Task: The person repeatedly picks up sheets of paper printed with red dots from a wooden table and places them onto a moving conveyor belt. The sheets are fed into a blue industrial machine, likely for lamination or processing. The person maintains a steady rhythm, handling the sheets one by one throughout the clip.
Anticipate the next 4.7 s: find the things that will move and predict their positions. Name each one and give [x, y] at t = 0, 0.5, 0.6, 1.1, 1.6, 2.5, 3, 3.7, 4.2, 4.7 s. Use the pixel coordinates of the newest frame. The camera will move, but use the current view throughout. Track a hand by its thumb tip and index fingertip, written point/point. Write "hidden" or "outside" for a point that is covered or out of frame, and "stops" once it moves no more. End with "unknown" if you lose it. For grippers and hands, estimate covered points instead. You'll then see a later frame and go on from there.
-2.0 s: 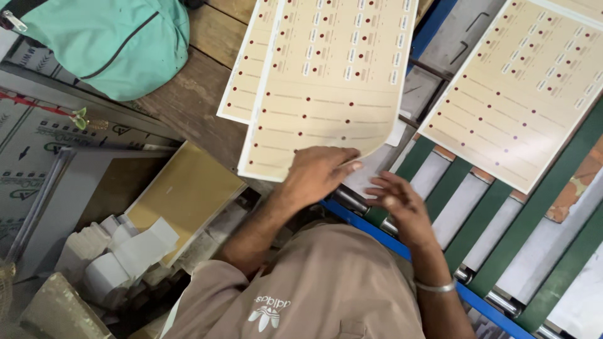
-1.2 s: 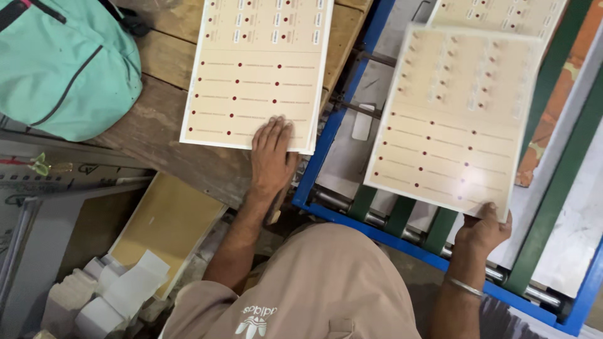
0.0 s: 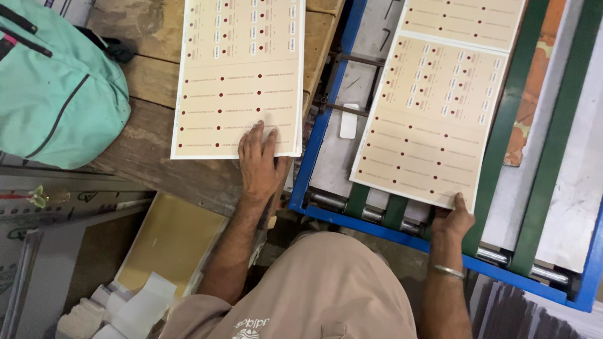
beige sheet with red dots: [431, 118] outside stops
beige sheet with red dots: [241, 62] [241, 62] [241, 62] [232, 63] [230, 63] [386, 104] [426, 143] [428, 97] [443, 68] hidden
left hand: [285, 153]/[274, 130] [282, 151]/[269, 129] [280, 151]/[268, 129] [278, 153]/[262, 129] [269, 157]/[260, 132] [302, 190]/[281, 161] [270, 162]/[262, 145] stops
right hand: [460, 193]/[460, 188] [465, 196]/[461, 193] [457, 201]/[456, 198] [396, 194]/[396, 189] [392, 189]/[389, 182] [441, 187]/[441, 178] [450, 225]/[456, 219] [450, 171]/[462, 170] [455, 149]/[452, 146] [447, 178]/[441, 175]

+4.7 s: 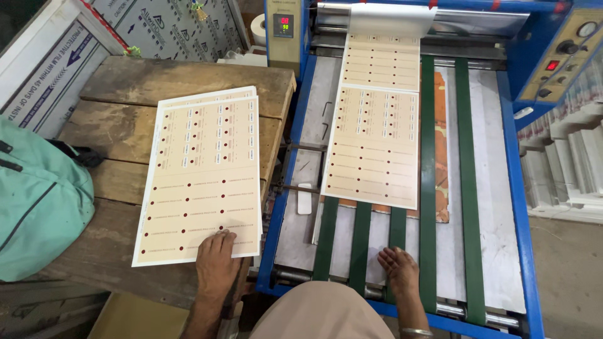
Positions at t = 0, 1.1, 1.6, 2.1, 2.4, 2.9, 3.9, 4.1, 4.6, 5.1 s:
beige sheet with red dots: [202, 175] [273, 178] [382, 187] [365, 195] [367, 174] [369, 153] [350, 68] stops
beige sheet with red dots: hidden [196, 167] [196, 167] [205, 169] [207, 170] [208, 173] [202, 164] [248, 173] [351, 157] [362, 189]
left hand: [237, 250]/[233, 233] [311, 257]/[303, 230] [243, 239]/[228, 215] [243, 241]/[232, 218] [235, 237]/[232, 221] [236, 252]/[235, 228] [218, 220]/[219, 205] [284, 237]/[284, 212] [260, 245]/[245, 214] [246, 235]/[234, 215]
right hand: [398, 248]/[394, 247] [322, 233]/[318, 221] [412, 246]/[419, 242] [395, 255]/[403, 252] [395, 232]/[403, 228] [395, 204]/[402, 199] [337, 219]/[330, 213] [304, 230]/[295, 220] [397, 215]/[400, 209] [401, 256]/[406, 256]

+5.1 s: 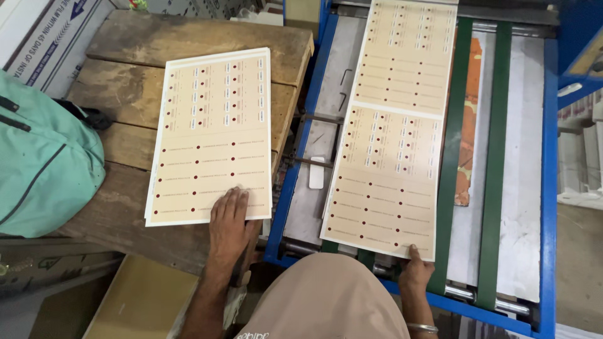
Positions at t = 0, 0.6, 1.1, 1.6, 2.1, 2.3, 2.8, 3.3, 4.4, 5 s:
beige sheet with red dots: [385, 179] [388, 153] [391, 140] [401, 17] stops
beige sheet with red dots: [214, 137] [217, 141] [217, 147] [211, 150] [205, 149] [225, 173] [347, 147] [385, 178] [376, 134] [364, 38]
beige sheet with red dots: hidden hidden hidden hidden [166, 151] [166, 151] [166, 151] [209, 128] [196, 138] [201, 141]
left hand: [255, 215]/[244, 193] [252, 217]/[245, 201] [250, 220]/[243, 200] [251, 218]/[244, 202] [228, 206]/[226, 186] [289, 219]/[282, 192] [276, 217]/[260, 191] [250, 215]/[246, 195] [248, 214]/[245, 199] [242, 226]/[243, 202]
right hand: [413, 243]/[418, 243] [413, 216]/[420, 214] [411, 207]/[405, 207] [401, 223]/[395, 221] [361, 212]/[354, 206] [320, 220]/[311, 212] [401, 202]/[402, 194] [414, 247]/[419, 245] [413, 194]/[414, 189] [391, 208]/[385, 206]

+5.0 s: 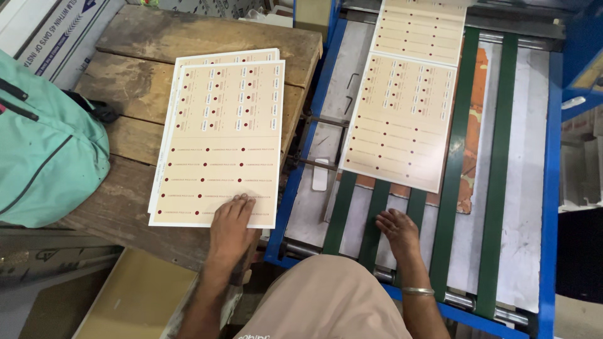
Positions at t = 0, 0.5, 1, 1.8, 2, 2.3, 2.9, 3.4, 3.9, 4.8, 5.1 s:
beige sheet with red dots: [223, 140] [254, 158] [366, 146] [385, 178] [386, 167] [390, 156] [398, 136] [403, 57] stops
beige sheet with red dots: hidden [178, 134] [178, 134] [221, 132] [222, 138] [226, 140] [225, 141] [227, 141] [276, 148] [398, 175] [386, 183]
beige sheet with red dots: hidden hidden hidden hidden hidden hidden hidden hidden [195, 132] [228, 132] [227, 134]
left hand: [249, 223]/[251, 200] [295, 224]/[296, 194] [279, 219]/[265, 191] [260, 210]/[251, 190] [259, 214]/[252, 195] [250, 215]/[251, 199] [245, 215]/[248, 199] [239, 220]/[243, 196] [315, 231]/[311, 201] [258, 211]/[256, 190] [256, 210]/[255, 191]
right hand: [396, 211]/[391, 210] [324, 217]/[315, 208] [419, 205]/[423, 197] [417, 248]/[424, 250] [417, 232]/[427, 231] [417, 219]/[426, 214] [417, 208]/[412, 209] [396, 213]/[390, 212] [327, 214]/[320, 206] [423, 242]/[432, 238] [411, 253]/[418, 251]

